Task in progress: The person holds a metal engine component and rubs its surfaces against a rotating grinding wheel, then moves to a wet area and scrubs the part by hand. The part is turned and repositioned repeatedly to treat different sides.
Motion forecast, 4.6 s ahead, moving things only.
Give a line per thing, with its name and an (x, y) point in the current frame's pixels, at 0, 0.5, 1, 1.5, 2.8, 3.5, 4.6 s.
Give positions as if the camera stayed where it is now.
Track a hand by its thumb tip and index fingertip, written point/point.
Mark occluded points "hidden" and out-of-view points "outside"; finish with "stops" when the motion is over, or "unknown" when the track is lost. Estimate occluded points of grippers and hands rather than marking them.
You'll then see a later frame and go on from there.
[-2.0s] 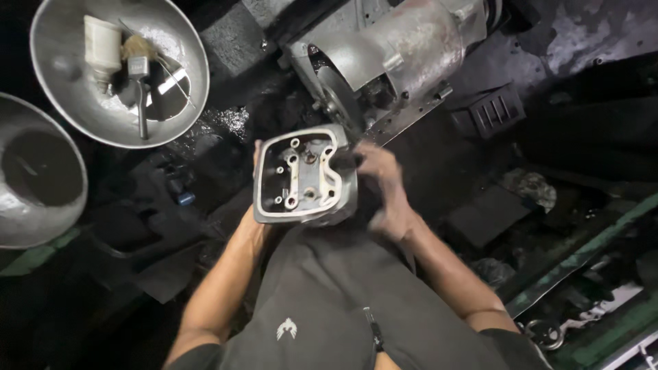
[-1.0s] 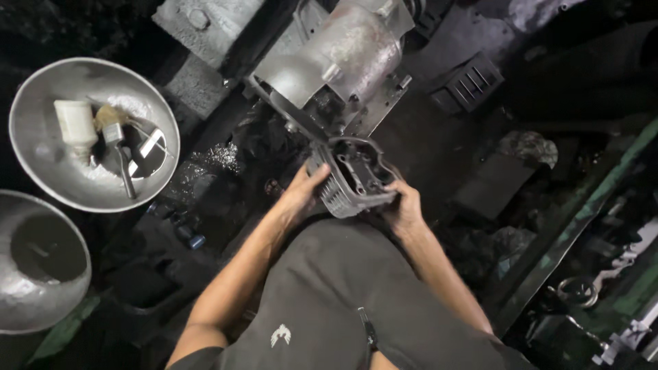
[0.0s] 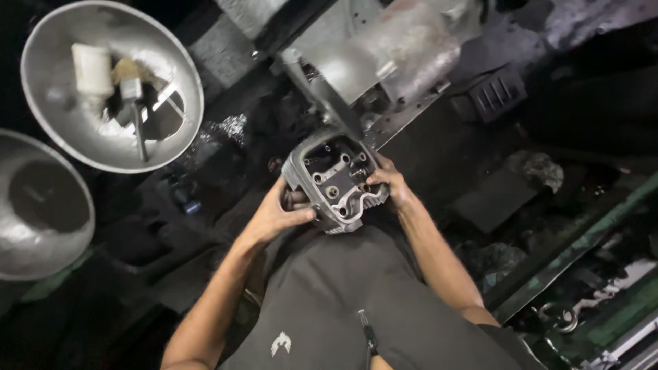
finned metal engine cylinder head: (335, 181) (349, 174) (425, 177) (358, 185) (417, 189) (333, 175) (414, 181)
left hand: (311, 214)/(302, 166) (325, 175)/(323, 154) (379, 180)/(398, 157) (331, 215)/(321, 162) (363, 143)/(394, 165) (296, 188)/(294, 163) (386, 174)/(385, 161)
right hand: (374, 181)/(355, 147) (383, 186)/(370, 156) (498, 205)/(522, 169) (395, 171)/(369, 146) (512, 202)/(488, 190) (371, 160)/(347, 157) (419, 218)/(496, 175)

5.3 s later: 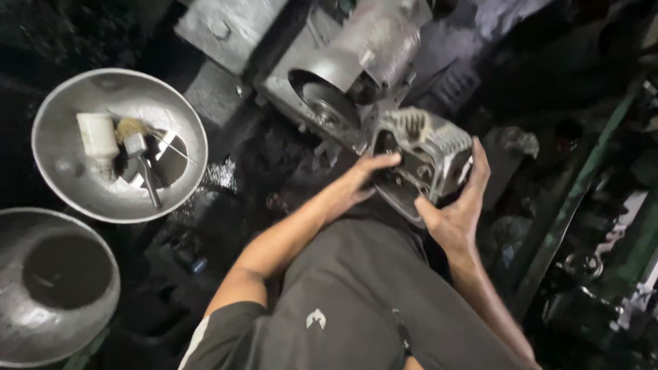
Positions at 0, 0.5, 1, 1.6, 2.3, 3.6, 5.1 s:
finned metal engine cylinder head: (419, 162) (423, 148) (413, 159) (410, 172) (331, 184) (343, 173) (431, 218)
left hand: (392, 159)/(394, 150) (399, 146)/(407, 132) (389, 151)/(401, 150) (392, 169)/(394, 150) (302, 203)/(290, 177) (302, 178)/(304, 158) (382, 219)/(414, 223)
right hand: (421, 197)/(475, 142) (428, 188)/(480, 130) (419, 180)/(451, 117) (486, 193)/(474, 134) (368, 162)/(346, 146) (387, 148)/(363, 151) (465, 234)/(458, 214)

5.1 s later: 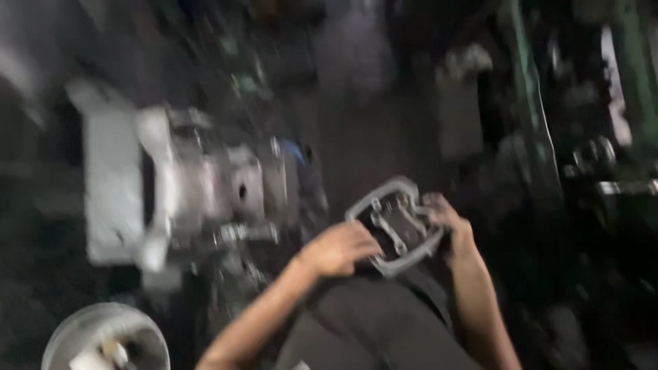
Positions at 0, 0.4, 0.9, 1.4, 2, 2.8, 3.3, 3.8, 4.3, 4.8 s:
finned metal engine cylinder head: (397, 226) (368, 162) hidden hidden hidden hidden hidden hidden (462, 225) (362, 314)
left hand: (353, 261)/(379, 248) (357, 172)/(362, 157) unknown
right hand: (439, 217)/(427, 198) (440, 147)/(435, 149) (403, 70)/(394, 77) outside unknown

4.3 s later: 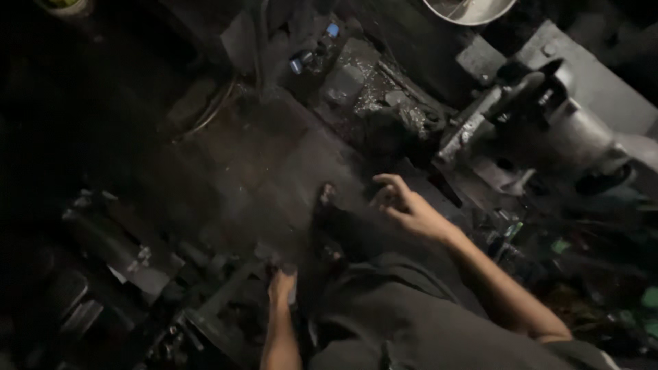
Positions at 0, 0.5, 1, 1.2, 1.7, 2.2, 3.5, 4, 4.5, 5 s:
finned metal engine cylinder head: (280, 273) (281, 143) (338, 91) (347, 81) (345, 82) (356, 74) (342, 95) stops
left hand: (301, 256)/(285, 254) (286, 155)/(284, 149) (336, 105)/(335, 102) (343, 95)/(352, 92) (350, 79)/(352, 70) (356, 61)/(355, 59) (349, 76)/(344, 75) (348, 78)/(338, 84) stops
right hand: (386, 211)/(374, 179) (357, 164)/(358, 153) (370, 135)/(369, 129) (356, 112)/(358, 106) (354, 74)/(367, 71) (366, 74)/(374, 70) (355, 86)/(361, 82) stops

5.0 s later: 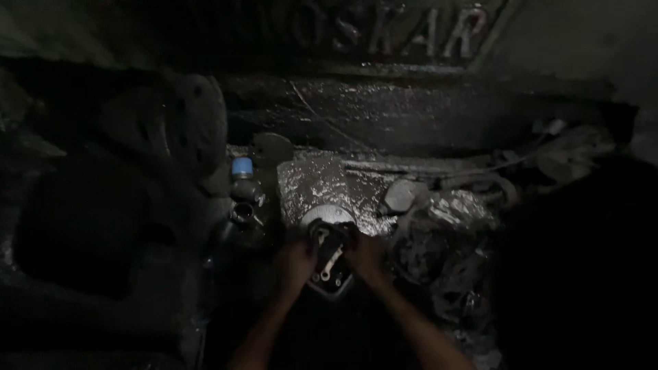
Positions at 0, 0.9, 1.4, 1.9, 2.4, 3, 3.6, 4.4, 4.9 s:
finned metal engine cylinder head: (331, 260) (332, 251) (329, 246) (316, 221) (317, 211) (316, 227) (333, 262) (319, 194) (320, 193)
left hand: (320, 224)/(309, 242) (322, 220)/(312, 237) (318, 217)/(309, 226) (308, 209)/(300, 203) (309, 202)/(301, 193) (302, 216)/(295, 208) (314, 229)/(306, 216) (306, 183)/(296, 178) (305, 177)/(296, 179)
right hand: (338, 228)/(341, 215) (341, 225)/(344, 210) (340, 223)/(343, 208) (330, 197)/(335, 182) (334, 194)/(335, 181) (328, 203)/(330, 193) (345, 229)/(344, 214) (336, 174)/(337, 164) (336, 173)/(338, 164)

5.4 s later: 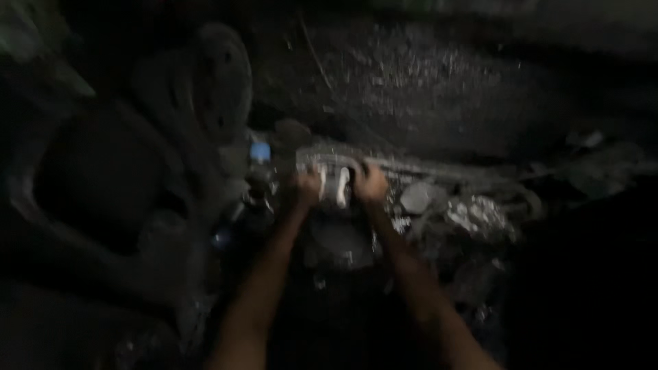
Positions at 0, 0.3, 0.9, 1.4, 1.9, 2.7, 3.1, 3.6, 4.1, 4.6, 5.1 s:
finned metal engine cylinder head: (336, 183) (339, 247) (338, 244) (342, 250) (340, 248) (339, 189) (338, 235) (337, 246) (337, 253) (339, 250) (340, 238)
left hand: (324, 169)/(316, 167) (324, 212)/(314, 201) (320, 213)/(311, 200) (321, 209)/(315, 204) (322, 216)/(313, 211) (322, 180)/(315, 175) (323, 203)/(314, 194) (325, 216)/(314, 214) (321, 214)/(311, 216) (317, 211)/(311, 211) (323, 207)/(316, 200)
right hand: (353, 163)/(359, 159) (358, 213)/(361, 204) (359, 209)/(364, 202) (361, 214)/(364, 204) (361, 210)/(364, 204) (357, 171)/(364, 160) (353, 210)/(361, 193) (354, 220)/(363, 205) (354, 226)/(362, 214) (357, 216)/(364, 207) (360, 209)/(363, 200)

